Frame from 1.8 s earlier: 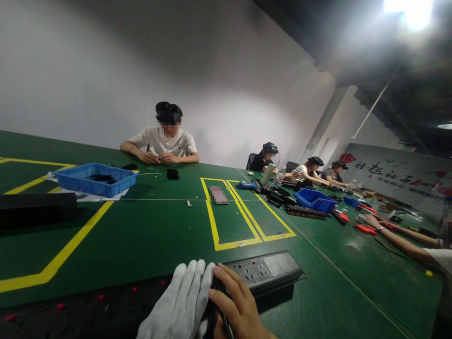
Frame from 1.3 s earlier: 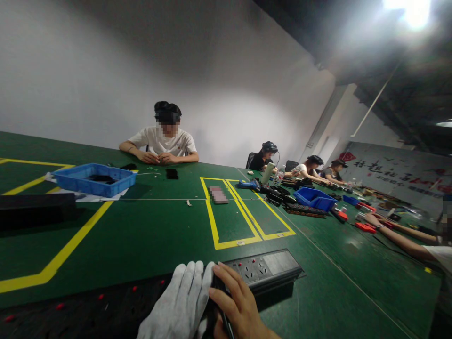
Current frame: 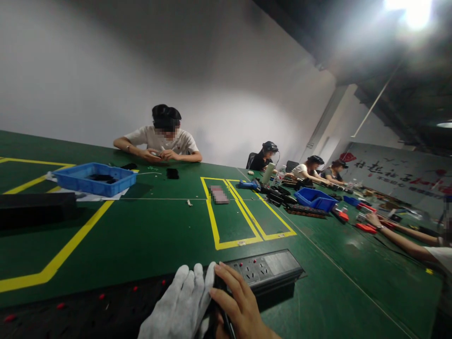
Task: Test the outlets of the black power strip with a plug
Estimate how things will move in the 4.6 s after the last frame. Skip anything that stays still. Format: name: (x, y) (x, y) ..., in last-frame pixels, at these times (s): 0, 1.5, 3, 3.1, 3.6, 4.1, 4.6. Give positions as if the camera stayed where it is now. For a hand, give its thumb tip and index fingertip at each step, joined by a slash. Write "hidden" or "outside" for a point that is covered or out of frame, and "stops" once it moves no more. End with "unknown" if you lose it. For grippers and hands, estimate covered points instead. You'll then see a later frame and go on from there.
right hand: (227, 313)/(212, 295) (228, 312)/(212, 295) (225, 307)/(213, 297) (225, 308)/(213, 297) (226, 305)/(213, 297) stops

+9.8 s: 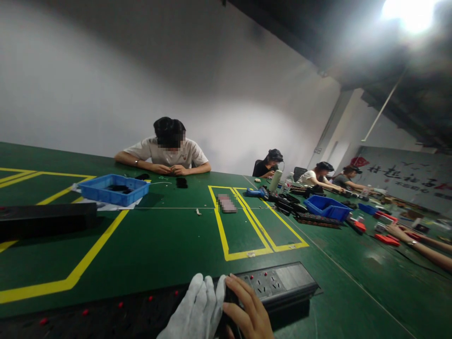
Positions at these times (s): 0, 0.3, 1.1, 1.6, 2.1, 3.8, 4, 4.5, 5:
black plug with cord: (230, 296) (231, 297) (254, 249) (208, 291) (204, 289) (219, 292) (238, 288) (253, 288) (254, 286)
left hand: (219, 312)/(229, 283) (218, 313)/(229, 284) (219, 313)/(214, 274) (179, 325)/(174, 282) (179, 324)/(173, 283) (200, 322)/(192, 281) (220, 314)/(209, 274) (239, 315)/(241, 290) (238, 312)/(241, 290)
right hand: (238, 316)/(225, 308) (238, 317)/(225, 308) (261, 257)/(258, 240) (216, 292)/(206, 281) (211, 299)/(200, 282) (218, 302)/(209, 285) (242, 292)/(230, 282) (256, 298)/(252, 276) (263, 297)/(252, 276)

